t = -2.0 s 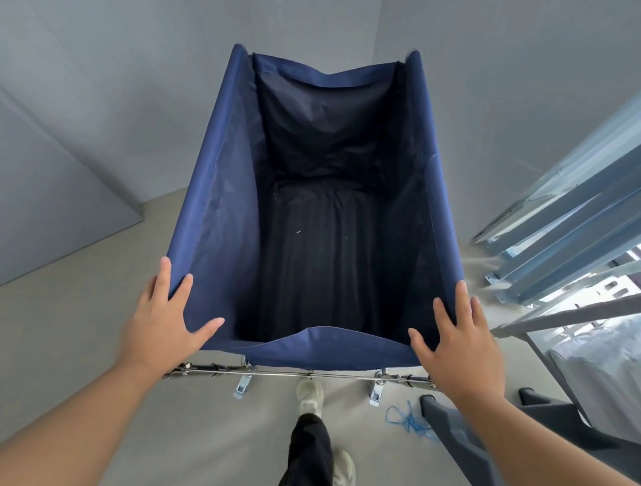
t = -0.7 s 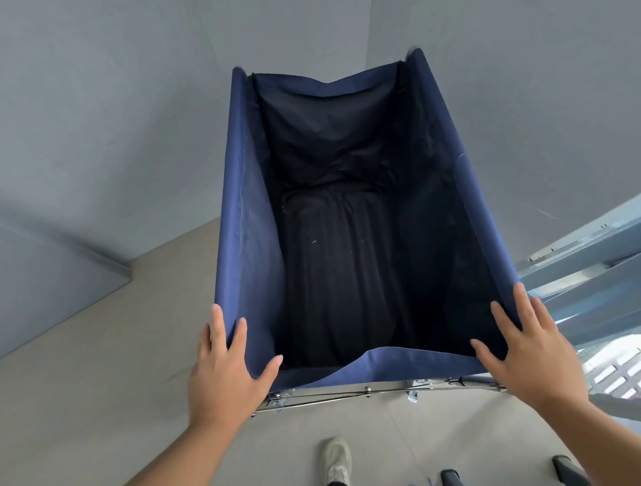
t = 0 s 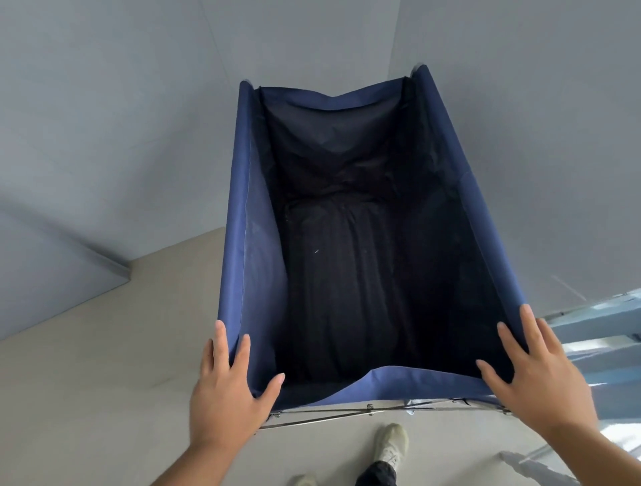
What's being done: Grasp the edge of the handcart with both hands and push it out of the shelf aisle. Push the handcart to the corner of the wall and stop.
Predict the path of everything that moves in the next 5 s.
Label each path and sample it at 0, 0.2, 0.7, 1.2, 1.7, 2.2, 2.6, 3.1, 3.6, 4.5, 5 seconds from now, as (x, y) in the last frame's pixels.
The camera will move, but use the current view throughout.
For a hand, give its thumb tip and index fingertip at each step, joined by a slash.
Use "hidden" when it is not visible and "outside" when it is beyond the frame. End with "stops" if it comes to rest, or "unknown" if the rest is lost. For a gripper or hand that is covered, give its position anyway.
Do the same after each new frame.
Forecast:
navy blue fabric handcart: (348, 238) (357, 226) (374, 209) (381, 199) (394, 155) (421, 137) (425, 125) (440, 112) (434, 104) (427, 109) (427, 112)
left hand: (280, 378)/(249, 347) (298, 363)/(264, 336) (326, 341)/(287, 321) (341, 339)/(296, 315) (504, 203)/(505, 164) (512, 181)/(499, 164) (509, 167)/(500, 149) (507, 151)/(500, 132) (500, 142)/(493, 125) (516, 145)/(510, 128) (523, 144)/(510, 128)
right hand: (483, 370)/(505, 335) (493, 343)/(512, 309) (507, 313)/(521, 278) (511, 289)/(533, 256) (521, 284)/(575, 277) (515, 265)/(566, 253) (522, 246)/(568, 231) (530, 225)/(573, 207) (524, 211)/(569, 192) (532, 224)/(576, 208) (532, 220)/(578, 210)

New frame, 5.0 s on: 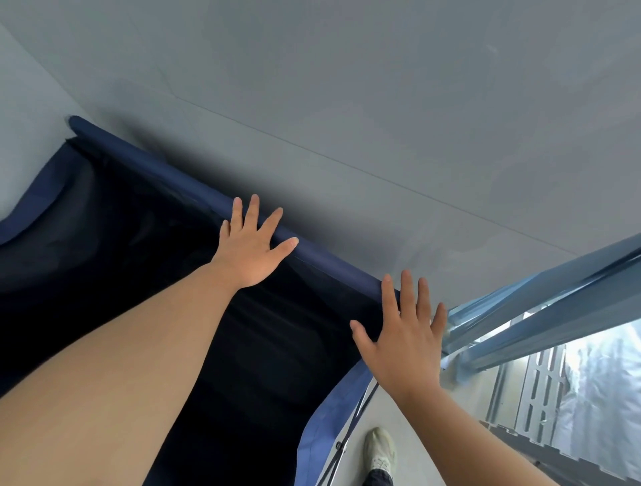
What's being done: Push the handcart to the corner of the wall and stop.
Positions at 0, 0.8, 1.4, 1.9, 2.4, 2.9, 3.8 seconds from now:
navy blue fabric handcart: (150, 276) (129, 247) (143, 255) (138, 252) (128, 247) (118, 253) (159, 355)
left hand: (295, 237)/(276, 206) (261, 208)/(242, 177) (276, 215)/(256, 184) (269, 213)/(250, 184) (257, 205)/(238, 190) (252, 208)/(230, 181) (223, 445)/(147, 439)
right hand: (356, 322)/(389, 280) (325, 292)/(356, 251) (341, 307)/(370, 265) (332, 303)/(361, 260) (321, 288)/(350, 245) (317, 287)/(345, 244) (332, 305)/(316, 247)

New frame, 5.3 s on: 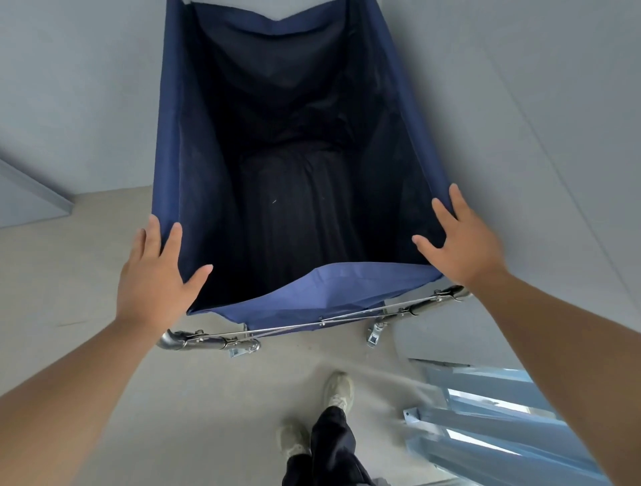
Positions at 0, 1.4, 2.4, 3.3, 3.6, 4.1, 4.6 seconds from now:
navy blue fabric handcart: (295, 175) (294, 165) (294, 156) (299, 149) (301, 145) (297, 148) (292, 147)
left hand: (206, 265)/(172, 226) (208, 274)/(175, 237) (213, 271)/(178, 232) (211, 274)/(176, 233) stops

